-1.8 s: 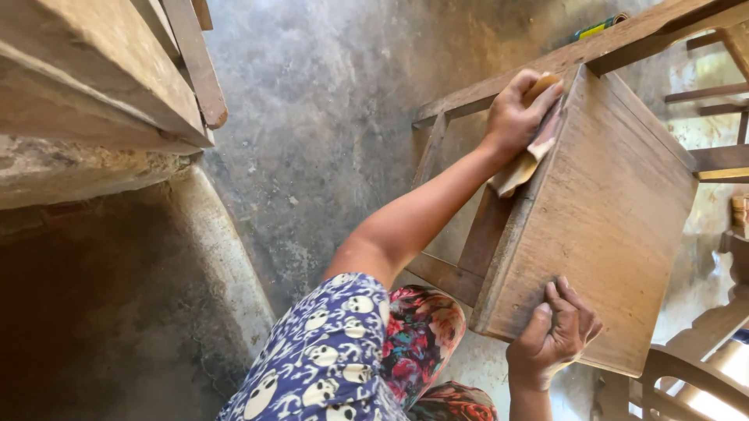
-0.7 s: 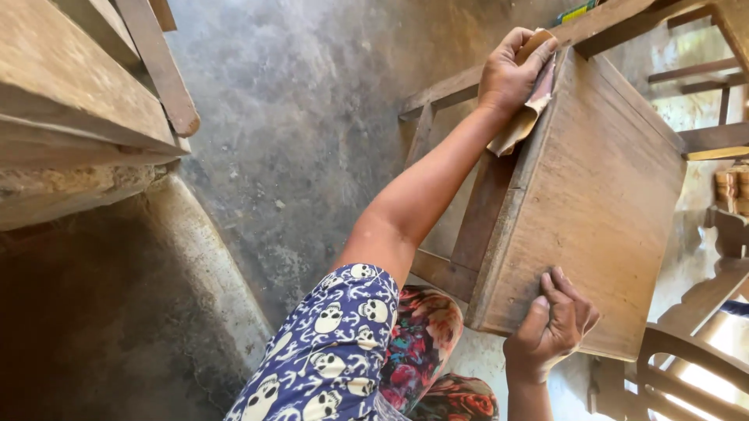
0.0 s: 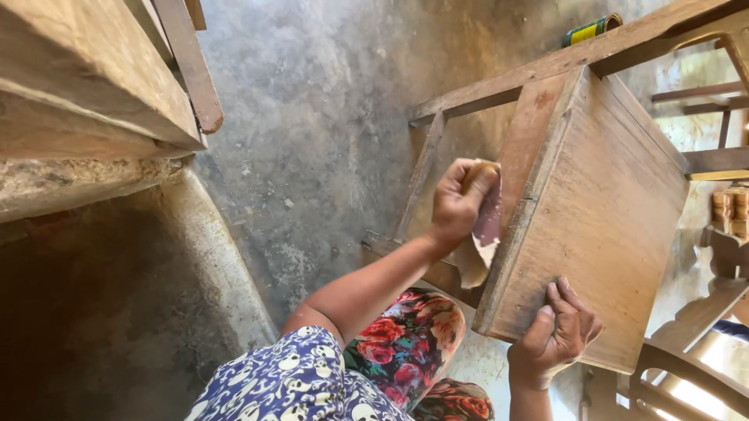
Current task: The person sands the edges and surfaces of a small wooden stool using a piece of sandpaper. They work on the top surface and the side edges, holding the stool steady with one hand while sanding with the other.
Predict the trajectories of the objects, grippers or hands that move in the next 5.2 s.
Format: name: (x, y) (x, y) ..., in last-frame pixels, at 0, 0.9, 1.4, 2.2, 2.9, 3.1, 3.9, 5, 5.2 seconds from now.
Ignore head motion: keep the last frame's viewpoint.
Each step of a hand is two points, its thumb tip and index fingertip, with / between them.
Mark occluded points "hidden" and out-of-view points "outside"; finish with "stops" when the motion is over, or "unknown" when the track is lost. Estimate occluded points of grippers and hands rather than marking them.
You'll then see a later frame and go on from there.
wooden chair: (588, 213) (594, 213) (593, 220) (599, 222) (600, 232) (602, 233) (571, 230) (575, 209) (578, 208)
folded piece of sandpaper: (485, 222) (517, 210) (513, 190) (528, 148) (491, 236) (506, 202) (476, 252) (499, 190) (494, 223)
left hand: (493, 177)/(493, 174) (555, 145)/(543, 147) (551, 131)/(535, 134) (565, 98)/(553, 83) (530, 182)/(515, 174) (547, 149)/(527, 145) (528, 206)/(504, 200) (534, 129)/(525, 142) (532, 164)/(518, 175)
right hand: (546, 312)/(543, 289) (538, 305)/(538, 281) (538, 303)/(537, 279) (538, 302)/(538, 278) (538, 302)/(536, 281) (539, 301)/(537, 280) (529, 300)/(527, 280) stops

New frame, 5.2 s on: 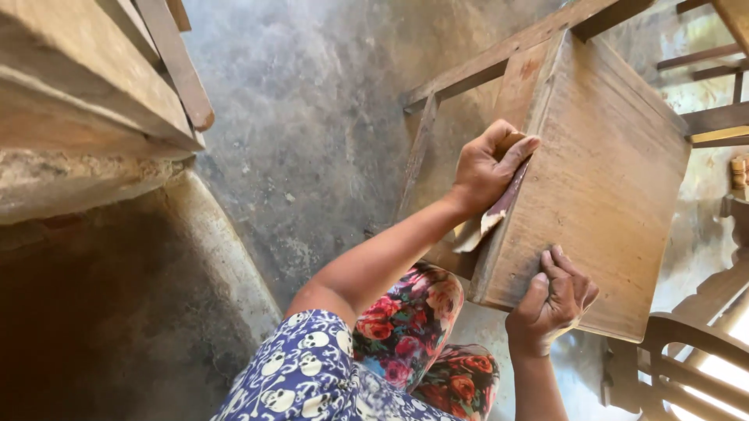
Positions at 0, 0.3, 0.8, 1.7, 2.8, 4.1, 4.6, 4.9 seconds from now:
wooden chair: (583, 185) (582, 178) (584, 181) (586, 186) (600, 193) (574, 190) (582, 203) (582, 203)
folded piece of sandpaper: (500, 205) (510, 154) (506, 146) (484, 235) (518, 136) (474, 232) (465, 255) (450, 282)
left hand: (533, 144)/(521, 156) (544, 89)/(531, 103) (546, 84)/(537, 89) (529, 174)/(509, 173) (552, 69)/(531, 76) (511, 182)/(487, 189) (503, 203)/(482, 212) (486, 237)/(462, 245)
right hand: (541, 281)/(538, 256) (539, 278)/(536, 253) (538, 269)/(537, 249) (536, 270)/(535, 250) (538, 275)/(537, 250) (535, 271)/(530, 247) (533, 267)/(526, 250) (533, 265)/(527, 249)

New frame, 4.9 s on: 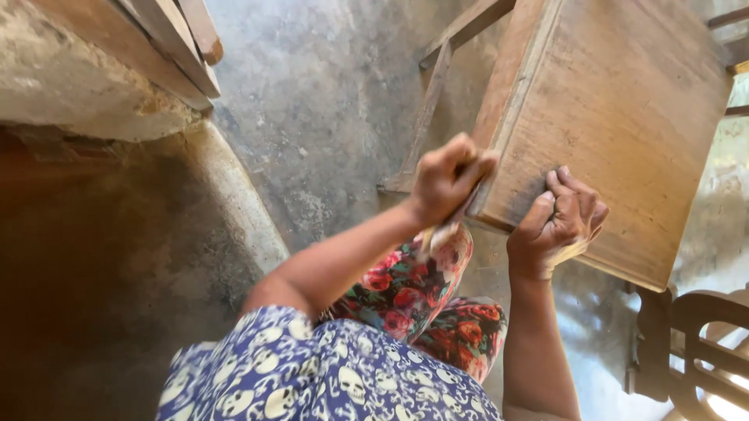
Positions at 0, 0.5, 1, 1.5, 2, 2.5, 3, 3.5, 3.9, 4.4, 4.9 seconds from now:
wooden chair: (603, 117) (606, 116) (612, 112) (619, 112) (628, 112) (638, 117) (622, 137) (584, 112) (590, 110) (614, 134) (580, 104)
folded piece of sandpaper: (459, 210) (455, 239) (464, 220) (498, 155) (479, 174) (549, 49) (421, 254) (476, 184) (502, 169) (493, 156) (437, 67)
left hand: (495, 160)/(471, 171) (486, 183)/(460, 202) (502, 158)/(476, 174) (537, 80)/(509, 82) (513, 113)/(497, 109) (552, 30)/(540, 22) (436, 209)/(422, 214) (462, 133)/(457, 141) (514, 108)/(494, 117) (492, 76)/(478, 84) (441, 4)/outside
right hand: (549, 189)/(542, 173) (548, 187)/(542, 170) (549, 186)/(543, 169) (552, 195)/(548, 173) (552, 195)/(549, 173) (557, 187)/(552, 169) (599, 216)/(602, 194) (653, 225)/(636, 240) (636, 225)/(625, 229) (646, 234)/(634, 223) (612, 194)/(589, 160)

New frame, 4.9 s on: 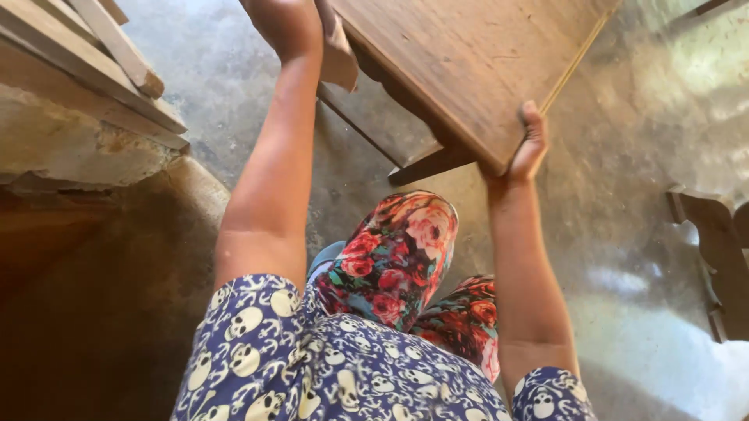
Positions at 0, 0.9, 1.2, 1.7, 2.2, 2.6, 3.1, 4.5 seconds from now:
wooden chair: (474, 35) outside outside outside outside (460, 5) (461, 15) (464, 55)
folded piece of sandpaper: (336, 44) (327, 12) (329, 7) outside (351, 59) (353, 56) (396, 129) (429, 222)
left hand: outside outside outside outside outside/(306, 6) outside (369, 64)/(355, 84) (416, 169)/(403, 184)
right hand: (537, 104)/(514, 85) (445, 79)/(470, 43) (441, 79)/(466, 42) (439, 75)/(463, 38) (438, 74)/(460, 41) (437, 74)/(459, 40) (436, 77)/(459, 46) (434, 91)/(456, 65)

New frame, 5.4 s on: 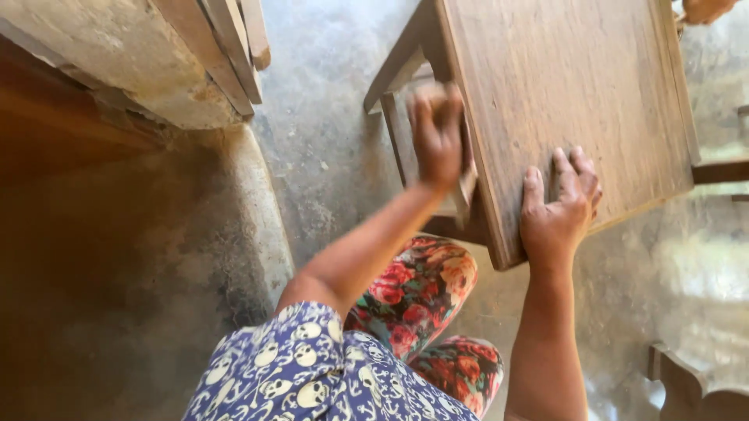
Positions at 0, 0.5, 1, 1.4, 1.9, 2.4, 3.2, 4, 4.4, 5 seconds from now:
wooden chair: (559, 99) (578, 80) (594, 96) (596, 111) (602, 150) (594, 185) (626, 220) (644, 226) stops
folded piece of sandpaper: (466, 164) (472, 86) (470, 98) (469, 107) (501, 255) (505, 265) (663, 407) (617, 408) outside (666, 410)
left hand: (453, 93)/(446, 108) (468, 10)/(460, 23) unknown
right hand: (533, 174)/(556, 156) (544, 172)/(568, 152) (545, 175)/(574, 153) (548, 177)/(573, 158) (555, 183)/(578, 167) (602, 208)/(626, 189) (659, 316)/(629, 272) (614, 400)/(628, 372) (632, 410)/(620, 404) (647, 410)/(638, 394)

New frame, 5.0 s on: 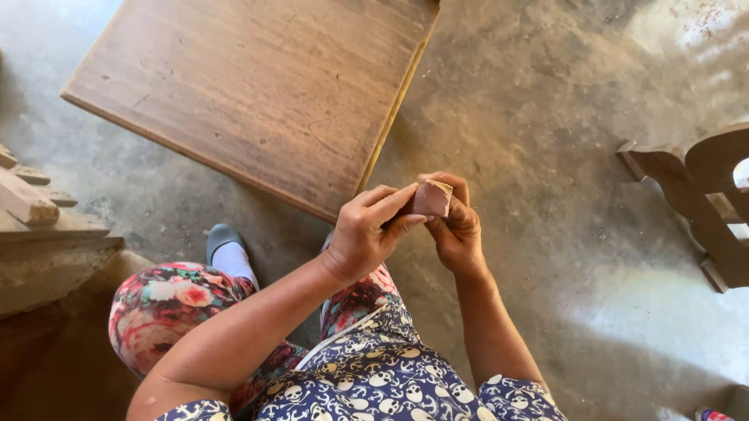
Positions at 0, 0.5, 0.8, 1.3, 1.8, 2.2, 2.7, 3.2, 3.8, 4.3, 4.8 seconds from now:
wooden chair: (258, 70) (258, 70) (258, 70) (269, 44) (267, 37) (263, 50) (275, 36) (270, 37) (272, 32) (264, 34) (261, 38)
folded piece of sandpaper: (429, 200) (419, 197) (390, 199) (395, 148) (420, 94) (410, 111) (399, 137) (421, 108) (416, 110) (429, 71) (425, 70)
left hand: (424, 217)/(422, 191) (410, 182)/(405, 179) (348, 104)/(337, 64) (349, 119)/(335, 77) (354, 126)/(342, 72) (362, 133)/(353, 74) (327, 216)/(344, 147) (315, 185)/(342, 134) (319, 180)/(344, 131) (322, 184)/(347, 130) (325, 177)/(347, 123)
right hand: (421, 213)/(415, 203) (432, 173)/(421, 169) (407, 152)/(414, 132) (412, 93)/(418, 90) (442, 45)/(443, 46) (436, 60)/(437, 57) (430, 79)/(431, 79) (444, 55)/(443, 54) (446, 52)/(444, 58) (454, 22)/(453, 29) (447, 14)/(445, 19)

